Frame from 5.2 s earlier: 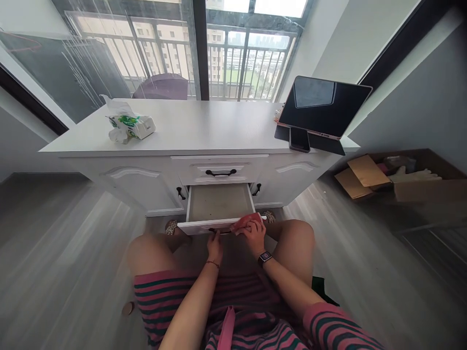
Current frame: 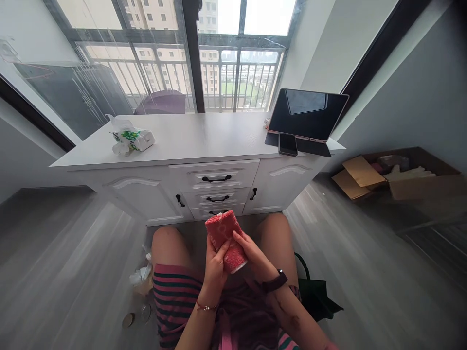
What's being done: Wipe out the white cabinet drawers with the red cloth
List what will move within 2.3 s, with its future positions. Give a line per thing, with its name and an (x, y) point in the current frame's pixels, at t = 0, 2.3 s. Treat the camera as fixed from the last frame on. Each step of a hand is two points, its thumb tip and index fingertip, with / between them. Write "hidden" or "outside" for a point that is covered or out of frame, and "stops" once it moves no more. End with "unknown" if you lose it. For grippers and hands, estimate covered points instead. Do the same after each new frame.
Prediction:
red cloth: (226, 239) (286, 235)
left hand: (228, 239)/(215, 226) (185, 258)/(183, 243)
right hand: (233, 232)/(227, 229) (285, 226)/(279, 228)

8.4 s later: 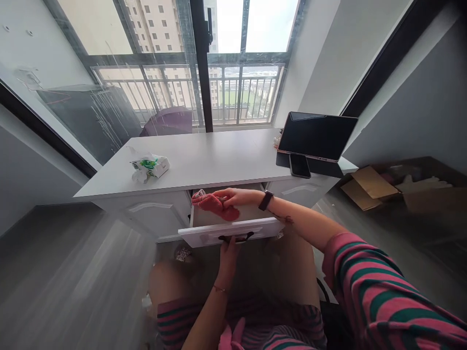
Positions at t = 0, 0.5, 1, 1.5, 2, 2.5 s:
red cloth: (216, 205) (196, 215) (228, 213) (267, 219) (252, 230) (204, 217)
white drawer with black handle: (232, 232) (232, 226) (232, 219) stops
right hand: (224, 209)/(205, 202) (200, 227)/(184, 226) (233, 226)/(222, 225) (268, 226)/(265, 221) (234, 225)/(233, 222) (209, 220)/(206, 217)

